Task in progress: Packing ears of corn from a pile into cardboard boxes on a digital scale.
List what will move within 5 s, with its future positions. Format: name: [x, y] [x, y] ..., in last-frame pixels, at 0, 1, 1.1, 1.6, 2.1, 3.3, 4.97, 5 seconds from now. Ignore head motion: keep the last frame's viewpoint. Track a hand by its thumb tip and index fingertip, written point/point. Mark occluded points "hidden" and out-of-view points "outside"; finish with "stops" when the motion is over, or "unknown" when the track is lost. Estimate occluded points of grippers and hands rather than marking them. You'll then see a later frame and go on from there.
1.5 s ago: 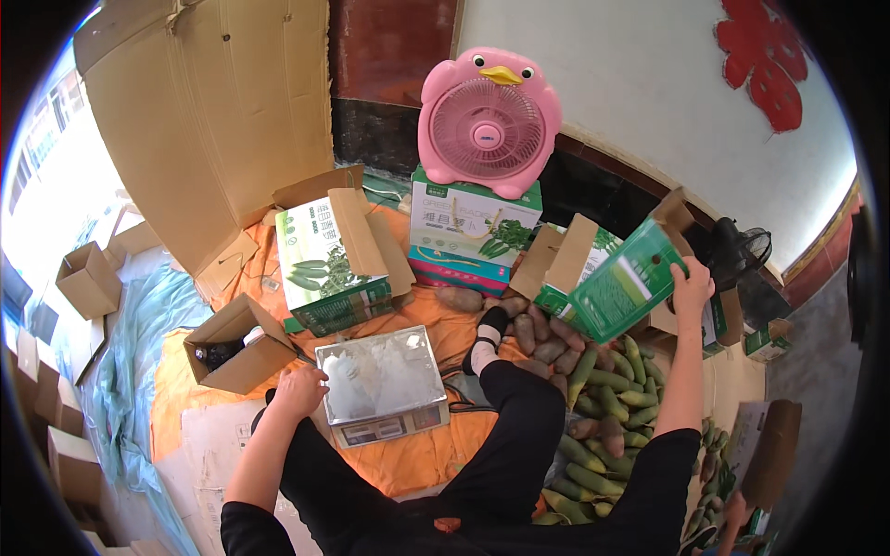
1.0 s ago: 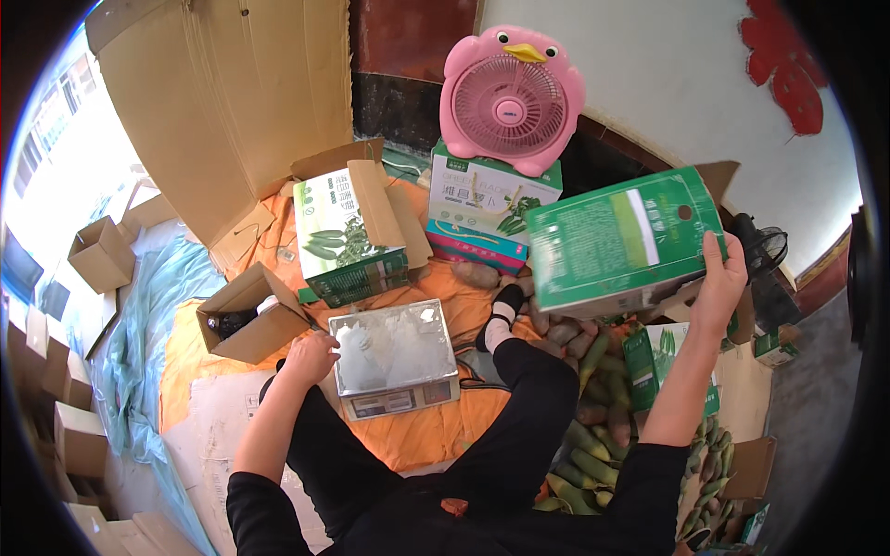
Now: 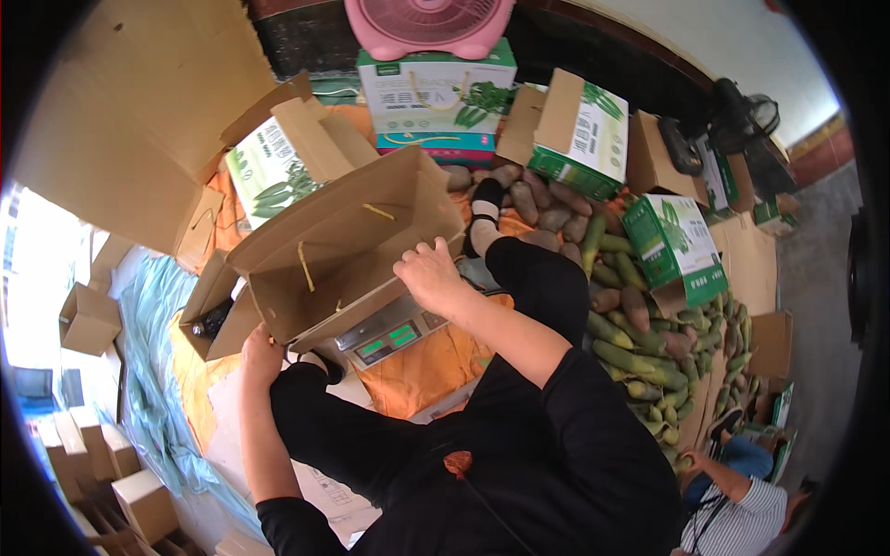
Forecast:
green carton with yellow rope handles: [348, 257] [363, 250] [366, 248] [345, 261] [344, 258] [352, 261] [356, 266] [357, 267]
reddish-brown radish: [634, 307] [634, 307] [634, 307] [634, 307] [634, 308] [600, 317] [428, 281] [428, 281]
left hand: [275, 339]/[274, 329] [344, 330]/[339, 304] [343, 327]/[340, 312] [330, 330]/[325, 316] [328, 332]/[322, 321] [328, 336]/[326, 326] [337, 339]/[342, 332] [337, 340]/[342, 333]
right hand: [409, 273]/[409, 279] [427, 285]/[425, 283] [437, 279]/[436, 271] [581, 272]/[578, 271] [629, 333]/[638, 328] [595, 321]/[593, 327] [430, 258]/[420, 236] [449, 245]/[439, 222]

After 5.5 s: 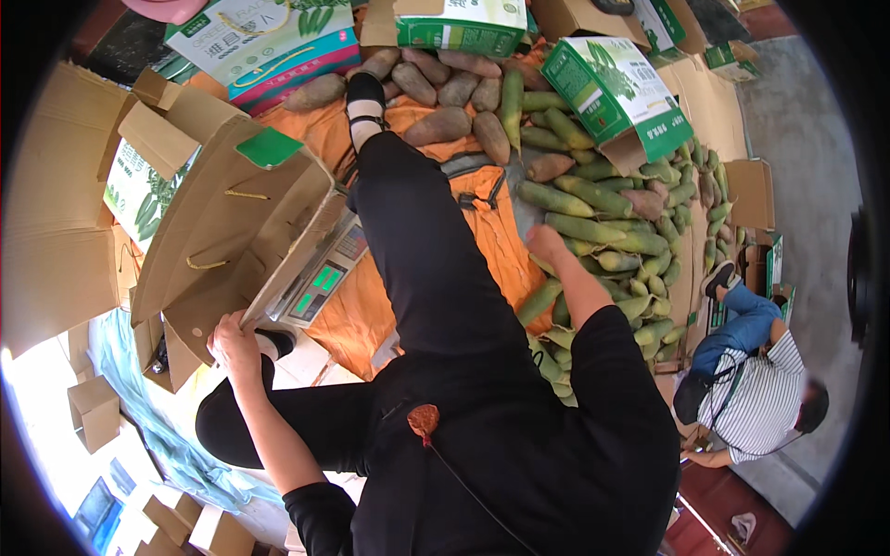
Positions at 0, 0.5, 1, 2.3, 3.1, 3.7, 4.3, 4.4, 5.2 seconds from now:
long green radish: hidden [563, 269] [563, 269] [250, 256] [286, 207] stops
green radish with long root: [576, 251] [576, 251] [576, 251] [576, 251] [576, 251] [576, 251] [576, 264] [571, 261] [402, 82]
right hand: [530, 244]/[530, 238] [588, 284]/[592, 270] [585, 286]/[593, 271] [268, 241]/[261, 237] [516, 177]/[514, 166] [562, 283]/[567, 282] [587, 251]/[588, 259] [580, 249]/[584, 255] [397, 116]/[398, 45]

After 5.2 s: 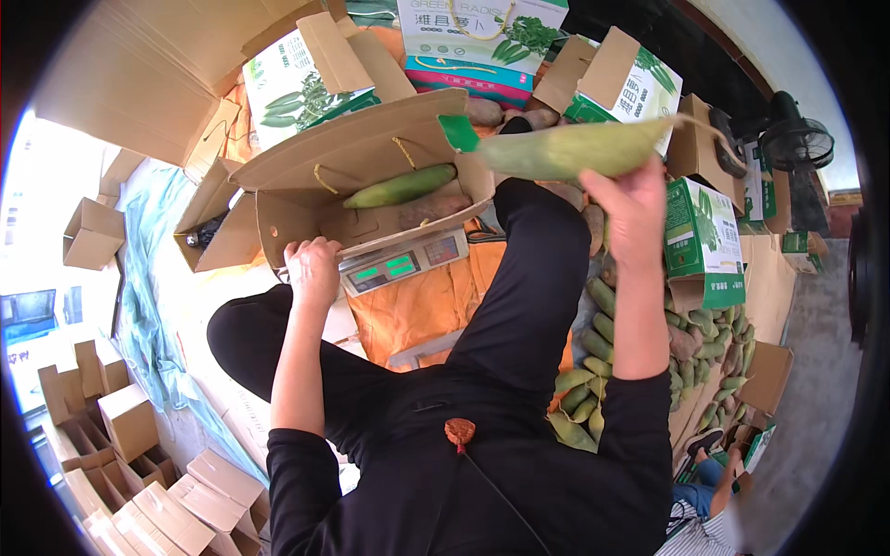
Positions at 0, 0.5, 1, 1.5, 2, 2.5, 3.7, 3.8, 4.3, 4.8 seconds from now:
green carton with yellow rope handles: [364, 181] [354, 185] [365, 176] [354, 179] [356, 175] [364, 183] [365, 184] [362, 185] [368, 193] [368, 200]
green and white printed carton: [702, 243] [702, 243] [702, 243] [702, 243] [710, 242] [713, 244] [666, 76] [677, 83] stops
green and white carton with brown flaps: [622, 90] [622, 90] [622, 90] [622, 90] [622, 90] [622, 90] [622, 90] [622, 90] [623, 118] [619, 107]
green radish with long root: [573, 149] [376, 230] stops
left hand: [334, 257]/[339, 252] [328, 258]/[335, 251] [329, 257]/[331, 245] [320, 255]/[318, 247] [319, 258]/[315, 247] [319, 258]/[319, 250] [324, 260]/[326, 253] stops
right hand: [587, 175]/[609, 129] [426, 206]/[426, 177] [603, 277]/[605, 273] [609, 340]/[610, 336] [686, 263]/[694, 277] [697, 251]/[701, 250] [682, 151]/[694, 145] [652, 160]/[664, 152] [628, 163]/[649, 171] [629, 127]/[645, 126]

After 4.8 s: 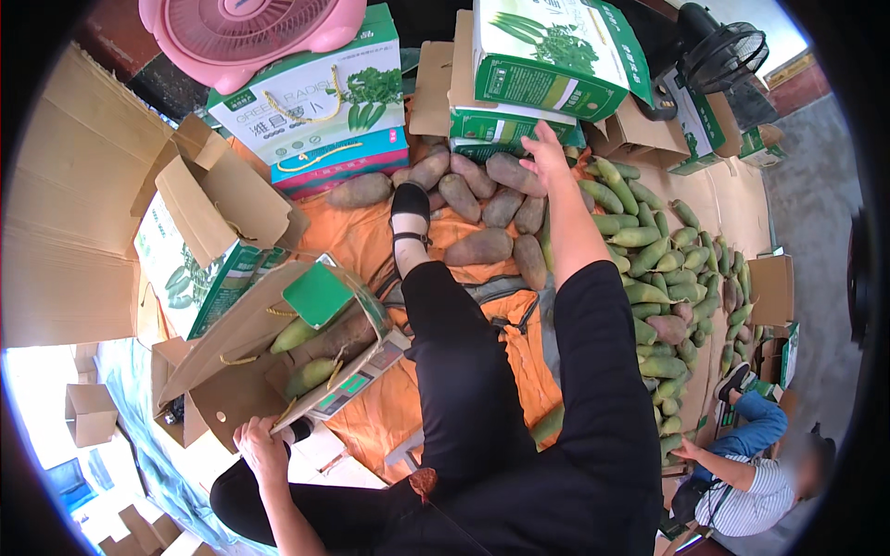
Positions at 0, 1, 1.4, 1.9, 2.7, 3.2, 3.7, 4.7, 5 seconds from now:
green carton with yellow rope handles: [285, 354] [277, 335] [265, 330] [268, 342] [262, 353] [266, 341] [275, 330] [271, 337] [269, 342]
green radish: [548, 424] [548, 424] [550, 412] [544, 376] [268, 329] [277, 351] [282, 363] stops
thick green and yellow radish: hidden [611, 448] [611, 448] [611, 448] [611, 448] [611, 448] [611, 448] [611, 448] [608, 406]
right hand: [524, 138]/[544, 123] [555, 437]/[557, 430] [548, 402]/[557, 402] [534, 387]/[549, 373] [272, 387]/[251, 319] [257, 420]/[252, 396] [600, 306]/[600, 297] [623, 387]/[622, 395] [633, 363]/[627, 375]

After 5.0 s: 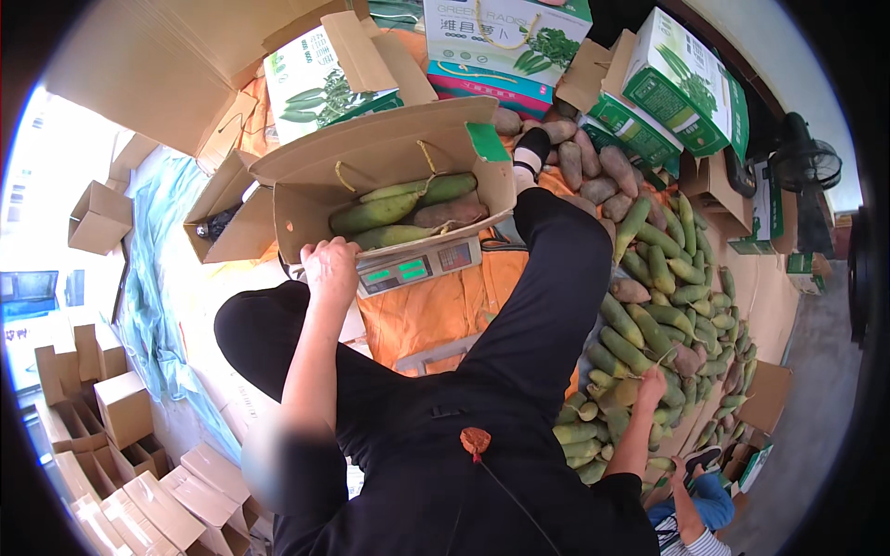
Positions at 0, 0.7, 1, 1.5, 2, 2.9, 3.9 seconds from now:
thick green and yellow radish: [622, 393] [499, 148] [409, 187] [429, 198] stops
short green radish: hidden hidden hidden hidden hidden [588, 407] [398, 182]
right hand: [652, 368]/[643, 377] [636, 80]/[611, 112] [407, 120]/[406, 149] [424, 161]/[415, 150] [626, 294]/[626, 289] [597, 384]/[597, 392] [451, 133]/[441, 175]

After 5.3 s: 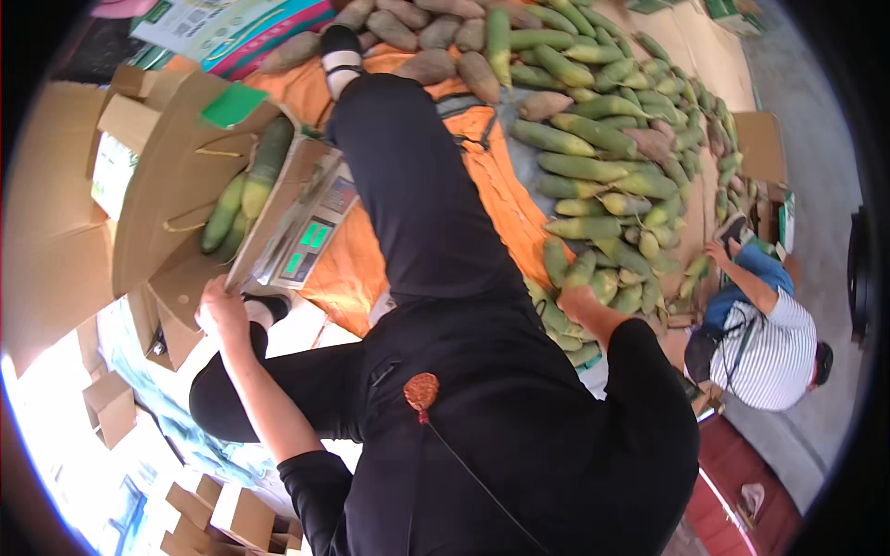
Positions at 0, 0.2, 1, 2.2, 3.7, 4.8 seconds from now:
green carton with yellow rope handles: [216, 195] [207, 200] [211, 196] [209, 197] [205, 222] [215, 200]
pale green radish: [580, 271] [580, 271] [576, 227] [202, 237] [234, 240] [234, 240]
right hand: [570, 310]/[567, 308] [565, 310]/[570, 307] [587, 205]/[586, 202] [163, 224]/[175, 238] [478, 166]/[470, 170] [552, 201]/[550, 198]

